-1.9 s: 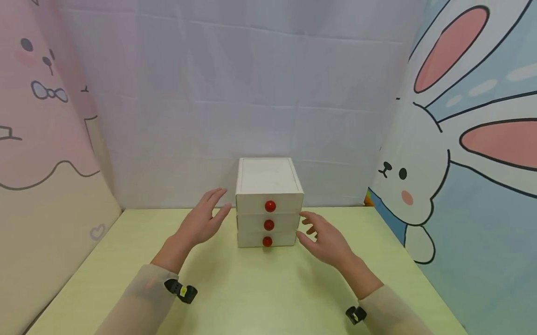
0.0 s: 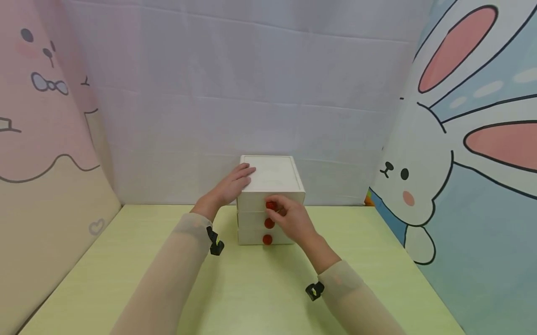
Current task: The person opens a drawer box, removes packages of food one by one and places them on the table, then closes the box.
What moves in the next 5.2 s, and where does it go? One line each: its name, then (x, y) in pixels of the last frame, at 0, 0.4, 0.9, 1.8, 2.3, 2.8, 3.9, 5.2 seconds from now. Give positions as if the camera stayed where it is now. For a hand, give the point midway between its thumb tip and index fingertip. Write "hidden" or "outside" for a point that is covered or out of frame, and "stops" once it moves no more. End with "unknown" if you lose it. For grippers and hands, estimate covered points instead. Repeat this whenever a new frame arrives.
white top drawer with red knob: (270, 202) (270, 202) (270, 203) (270, 205) (271, 208) (271, 209) (271, 213) (272, 217)
right hand: (264, 207) (264, 208) (263, 210) (263, 214) (264, 218) (264, 221) (264, 228) (265, 236)

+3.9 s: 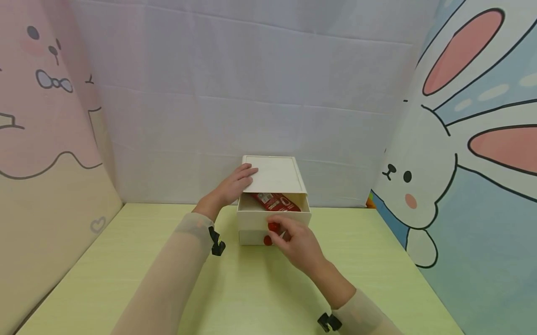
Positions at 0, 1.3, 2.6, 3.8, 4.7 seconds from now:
white top drawer with red knob: (274, 213) (274, 217) (275, 222) (276, 226) (276, 228)
right hand: (266, 228) (267, 237) (269, 247) (271, 256) (273, 258)

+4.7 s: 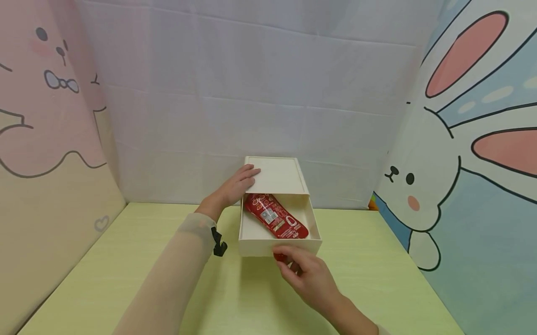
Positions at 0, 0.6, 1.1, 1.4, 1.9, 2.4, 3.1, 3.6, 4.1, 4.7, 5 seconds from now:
right hand: (275, 259) (276, 264) (276, 261) (282, 233) (276, 213) (267, 216) (269, 218) (269, 214) (270, 211) (279, 215) (283, 217)

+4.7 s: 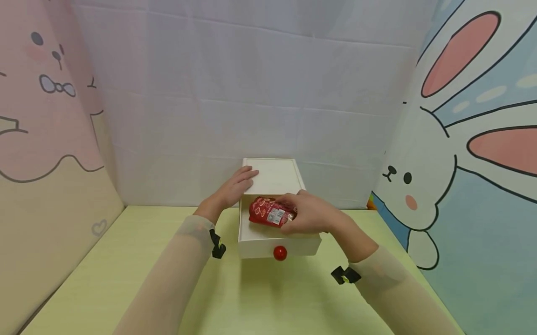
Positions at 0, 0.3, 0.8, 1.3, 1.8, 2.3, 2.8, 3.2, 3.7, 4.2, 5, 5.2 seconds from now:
red spouted food pouch: (275, 214) (279, 216) (285, 216) (301, 194) (331, 164) (350, 170) (350, 196) (349, 209) (349, 217) (337, 224) (323, 218) (323, 218)
right hand: (277, 217) (281, 218) (292, 219) (311, 199) (340, 168) (357, 172) (356, 199) (355, 213) (355, 222) (345, 221) (336, 222) (336, 218)

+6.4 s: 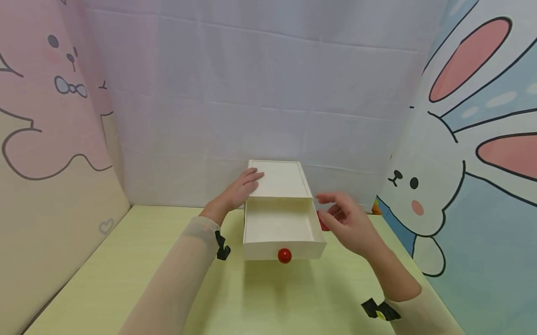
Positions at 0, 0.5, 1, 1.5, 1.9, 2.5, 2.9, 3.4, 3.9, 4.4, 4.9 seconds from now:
white top drawer with red knob: (283, 231) (283, 231) (283, 231) (283, 231) (282, 231) (281, 228) (281, 226) (279, 223) (278, 221) (279, 217) (279, 214)
right hand: (316, 207) (295, 248) (278, 263) (276, 262) (275, 260) (273, 254) (272, 250) (271, 244) (271, 238) (271, 232) (271, 225)

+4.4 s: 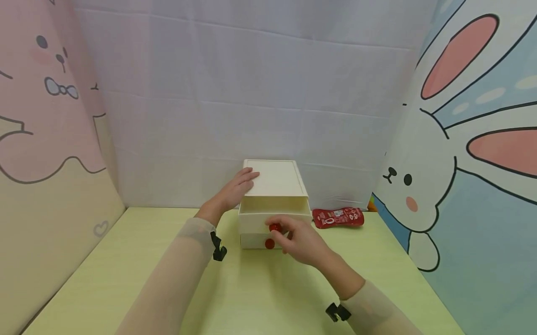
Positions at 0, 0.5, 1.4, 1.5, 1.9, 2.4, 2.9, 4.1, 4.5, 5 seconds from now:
right hand: (266, 231) (266, 224) (266, 216) (266, 215) (266, 213) (266, 212) (266, 210) (265, 226) (267, 231) (265, 230)

